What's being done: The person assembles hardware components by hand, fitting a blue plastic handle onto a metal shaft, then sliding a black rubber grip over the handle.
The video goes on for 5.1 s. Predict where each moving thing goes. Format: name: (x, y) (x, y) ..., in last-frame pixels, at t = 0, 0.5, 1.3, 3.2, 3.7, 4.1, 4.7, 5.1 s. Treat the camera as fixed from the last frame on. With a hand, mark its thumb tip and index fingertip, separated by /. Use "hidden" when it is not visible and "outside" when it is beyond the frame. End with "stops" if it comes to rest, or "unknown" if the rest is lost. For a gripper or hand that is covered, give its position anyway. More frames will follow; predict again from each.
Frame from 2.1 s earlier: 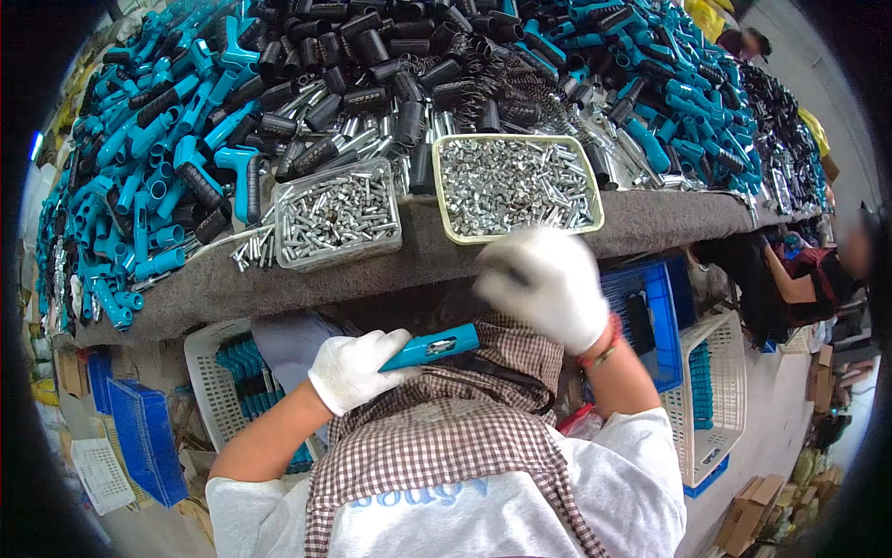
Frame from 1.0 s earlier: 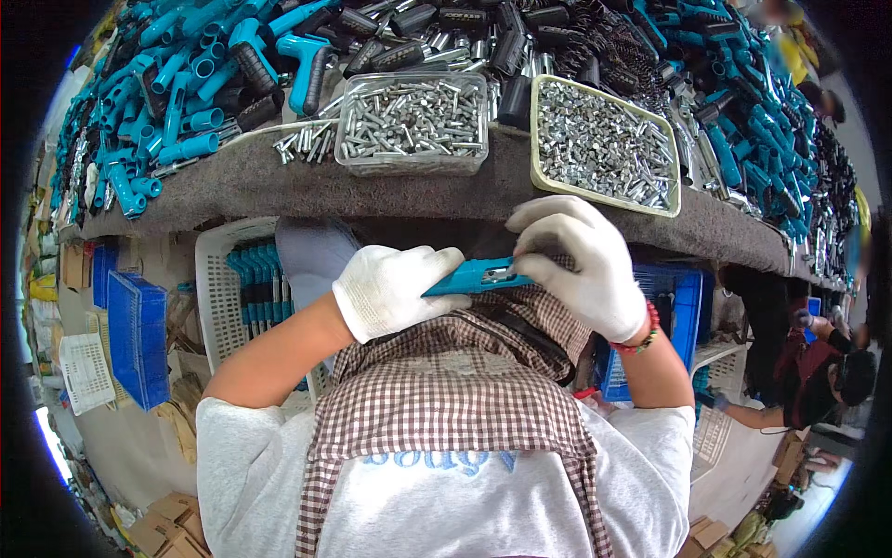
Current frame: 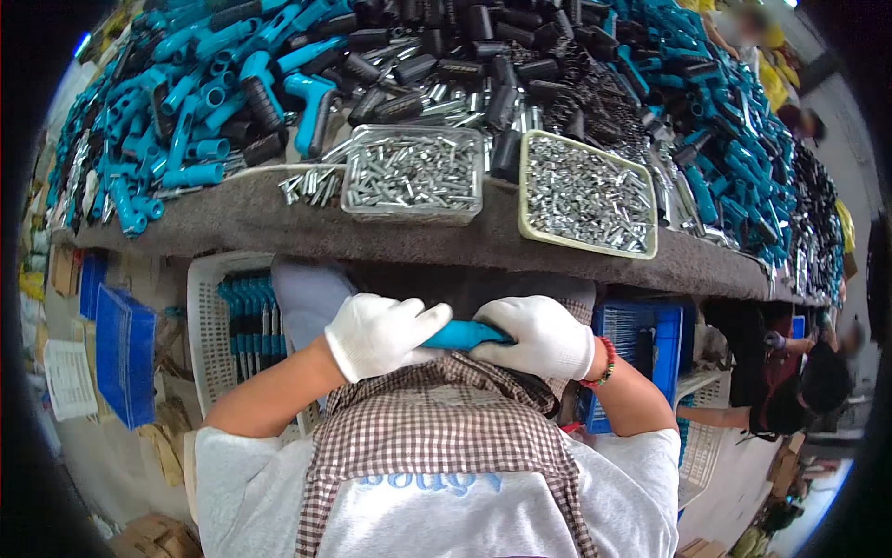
teal tube housing with metal shaft: (449, 335) (466, 280) (486, 273) (415, 245) (432, 253) (420, 253) (415, 247) (411, 251)
left hand: (431, 354)/(442, 313) (446, 314)/(451, 294) (473, 283)/(484, 294) (379, 174)/(417, 192) (415, 186)/(422, 229) (394, 189)/(409, 236) (387, 172)/(396, 224) (379, 178)/(392, 231)
right hand: (479, 353)/(483, 326) (586, 206)/(593, 192) (533, 270)/(524, 254) (552, 222)/(560, 212) (458, 263)/(463, 255) (446, 289)/(465, 258) (583, 263)/(609, 242) (663, 225)/(670, 210)

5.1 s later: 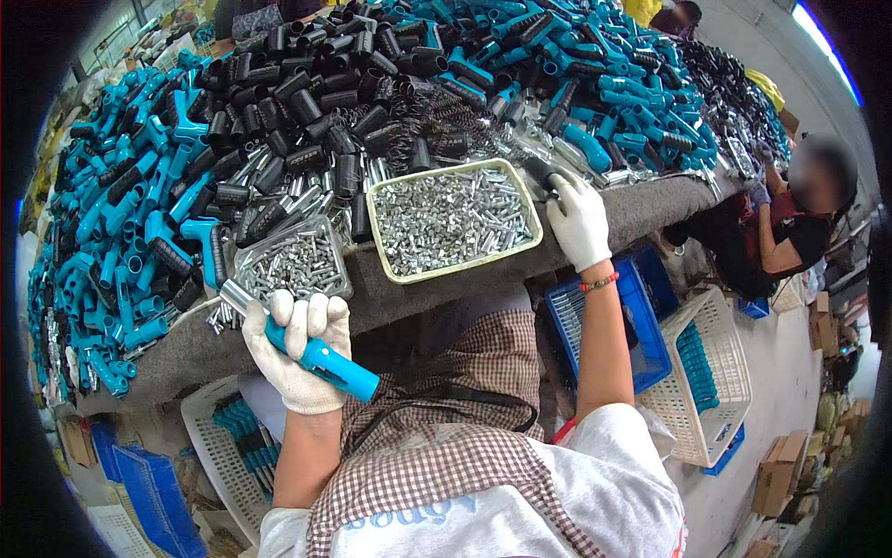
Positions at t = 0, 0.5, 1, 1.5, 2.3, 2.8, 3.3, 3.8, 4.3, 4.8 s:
teal tube housing with metal shaft: (298, 345) (295, 338) (253, 341) (243, 335) (278, 317) (263, 343) (270, 343) (315, 325) (292, 330) (244, 337)
black rubber grip sleeve: (541, 174) (529, 229) (346, 370) (311, 354) (328, 329) (319, 380) (326, 384) (357, 379) (346, 374) (306, 361)
coil spring: hidden hidden hidden hidden hidden hidden hidden (357, 251) (360, 288) (317, 320)
left hand: (250, 300)/(277, 335) (250, 292)/(277, 331) (210, 305)/(238, 329) (203, 309)/(229, 319) (237, 305)/(264, 294) (239, 321)/(257, 314) (248, 319)/(271, 312) (327, 300)/(335, 274) (310, 301)/(310, 297) (215, 314)/(234, 312)
right hand: (553, 198)/(554, 180) (541, 250)/(558, 213) (379, 398)/(369, 349) (326, 387)/(327, 335) (318, 348)/(303, 297) (509, 137)/(518, 136) (499, 131)/(507, 124) (402, 235)/(390, 215) (394, 262)/(386, 249) (351, 335)/(342, 316)

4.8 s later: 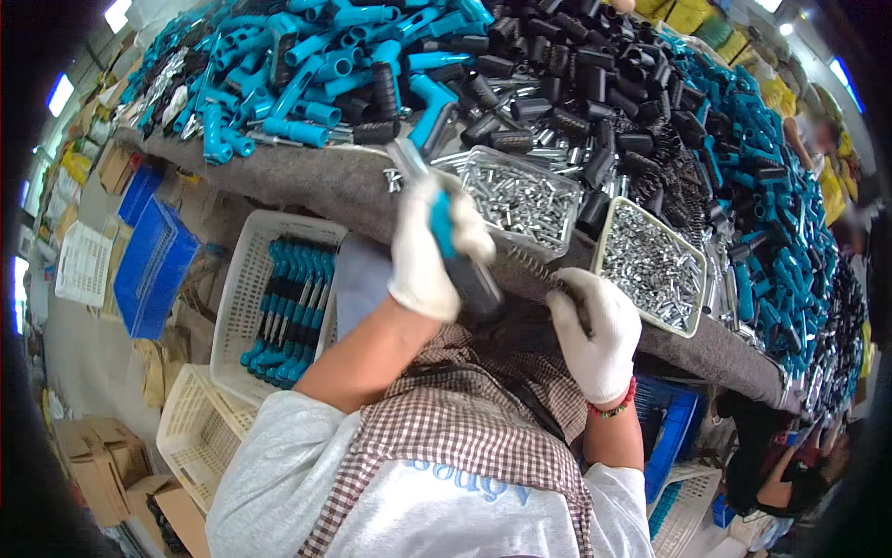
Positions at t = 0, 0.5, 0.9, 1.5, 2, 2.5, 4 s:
teal tube housing with metal shaft: (440, 219) (340, 201) (303, 216) (295, 213) (374, 211) (454, 246) (470, 348)
black rubber grip sleeve: (474, 283) (389, 233) (345, 241) (339, 235) (423, 256) (518, 334) (502, 346)
coil spring: (530, 264) (428, 262) (384, 264) (382, 255) (454, 283) hidden hidden
teal pistol handle with black insert: (436, 107) (436, 107) (431, 100) (490, 144) (514, 326) (533, 388) (574, 374)
left hand: (428, 176)/(451, 191) (323, 172)/(337, 176) (285, 195)/(297, 197) (278, 189)/(289, 192) (358, 173)/(370, 187) (439, 217)/(435, 249) (486, 366)/(500, 337)
right hand: (547, 298)/(557, 280) (422, 279)/(434, 265) (419, 127)/(456, 93) (475, 179)/(497, 124) (481, 332)/(509, 294) (517, 343)/(483, 308) (606, 417)/(585, 315)

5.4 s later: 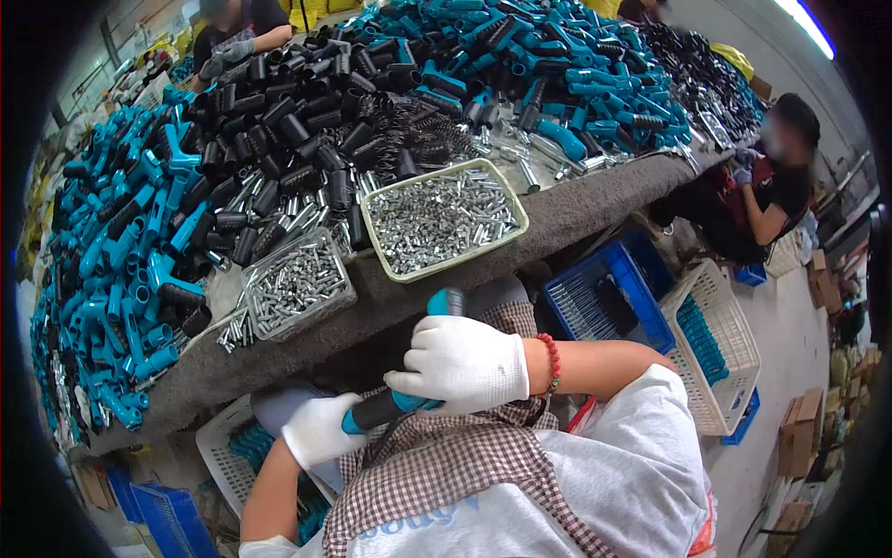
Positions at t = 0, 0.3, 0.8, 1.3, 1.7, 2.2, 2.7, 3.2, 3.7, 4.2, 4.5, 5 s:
teal tube housing with metal shaft: (346, 423) (290, 353) (348, 395) (375, 394) (377, 391) (368, 406) (367, 416) stops
black rubber grip sleeve: (375, 410) (375, 355) hidden hidden hidden hidden hidden hidden hidden hidden hidden hidden
teal pistol handle with black insert: (438, 349) (449, 353) (297, 435) (306, 454) (298, 436) (276, 457) (275, 453) (255, 442) (252, 436) (249, 436) (249, 438) (257, 439)
hexagonal metal nozzle fitting: hidden hidden hidden (512, 138) (420, 337) (421, 355) (421, 373) (438, 383) (424, 383) stops
left hand: (365, 430)/(363, 413) (275, 352)/(212, 331) (378, 408)/(366, 371) (401, 400)/(378, 368) (407, 396)/(391, 350) (389, 415)/(375, 374) (393, 417)/(381, 394) (388, 422)/(379, 392) (384, 423)/(373, 394) (385, 419)/(373, 394) stops
right hand: (436, 410)/(395, 379) (421, 388)/(395, 331) (519, 161)/(522, 156) (507, 139)/(518, 131) (440, 336)/(414, 318) (421, 378)/(425, 345) (431, 385)/(418, 361) (436, 409)/(440, 377) (433, 385)/(421, 373) (427, 406)/(427, 385) (433, 405)/(427, 375) (428, 398)/(428, 371)

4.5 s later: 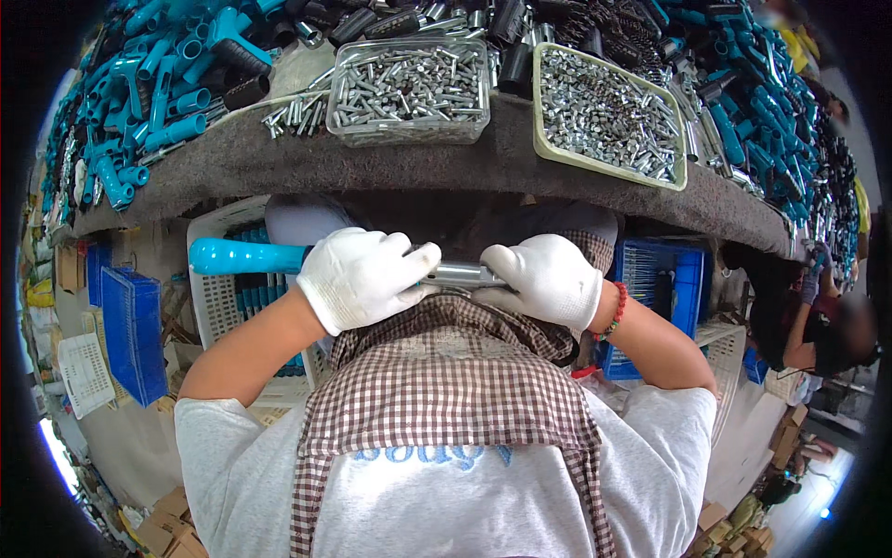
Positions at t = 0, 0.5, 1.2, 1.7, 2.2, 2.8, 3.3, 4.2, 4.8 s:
teal tube housing with metal shaft: (407, 268) (405, 276) (412, 262) (412, 263) (406, 253) (415, 264) (431, 280) (437, 273) (403, 280)
teal pistol handle with black insert: (248, 257) (258, 261) (246, 256) (251, 255) (266, 242) (314, 293) (327, 301) (312, 268) (257, 285)
hexagonal metal nozzle fitting: (492, 275) (491, 275) (502, 279) (497, 274) (483, 272) (453, 243) (474, 263) (544, 267) (503, 272)
left hand: (424, 290)/(426, 257) (430, 294)/(427, 260) (428, 280)/(436, 251) (416, 280)/(441, 245) (406, 279)/(442, 235) (430, 278)/(429, 248) (457, 290)/(453, 258) (472, 294)/(477, 247) (422, 302)/(431, 260)
right hand: (482, 303)/(494, 267) (485, 295)/(503, 265) (489, 302)/(498, 274) (484, 296)/(491, 269) (484, 274)/(482, 294) (710, 296)/(699, 289) (708, 127)/(713, 128) (590, 270)/(598, 252) (503, 295)/(514, 265)

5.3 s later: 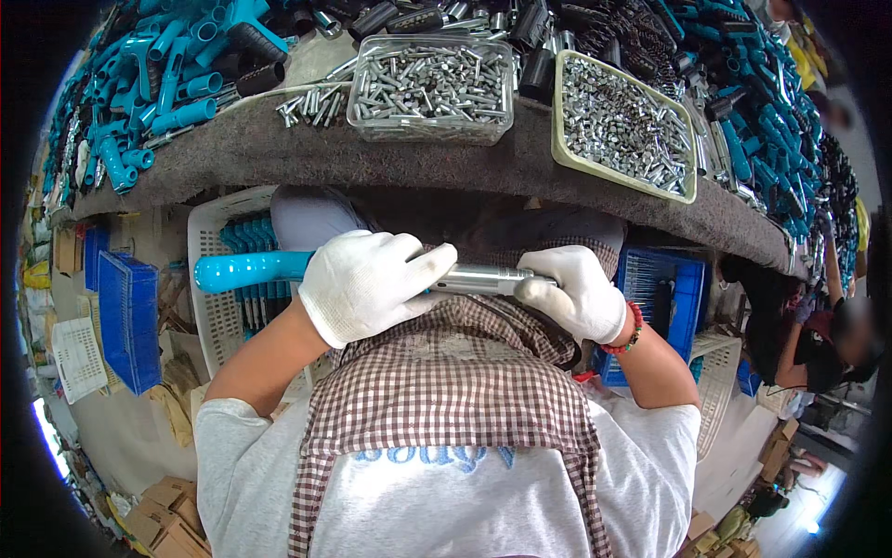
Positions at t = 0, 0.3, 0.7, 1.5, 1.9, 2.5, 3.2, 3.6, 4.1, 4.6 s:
teal tube housing with metal shaft: (415, 273) (417, 270) (406, 275) (402, 279) (416, 268) (416, 270) (403, 283) (322, 251) (476, 241) (495, 252)
black rubber grip sleeve: hidden hidden hidden (325, 267) (324, 242) (329, 254) (363, 258) (388, 261) hidden hidden
teal pistol handle with black insert: (251, 269) (249, 263) (254, 255) (259, 248) (251, 233) (262, 243) (274, 249) (427, 267) (494, 259) (517, 267)
hexagonal metal nozzle fitting: (519, 280) (512, 284) (492, 285) (476, 290) (484, 287) (488, 287) (472, 297) (218, 236) hidden hidden
left hand: (423, 297)/(444, 255) (426, 294)/(448, 255) (410, 292)/(430, 256) (421, 295)/(431, 268) (421, 286)/(439, 257) (423, 293)/(439, 264) (415, 296)/(411, 279) (367, 252)/(367, 234) (470, 217)/(488, 237) (506, 268)/(508, 256)
right hand: (508, 313)/(525, 283) (505, 308)/(517, 283) (480, 303)/(499, 283) (464, 305)/(487, 285) (467, 313)/(490, 308) (470, 310)/(497, 292) (456, 319)/(482, 297) (458, 308)/(458, 240) (476, 280)/(497, 243) (499, 273)/(520, 258)

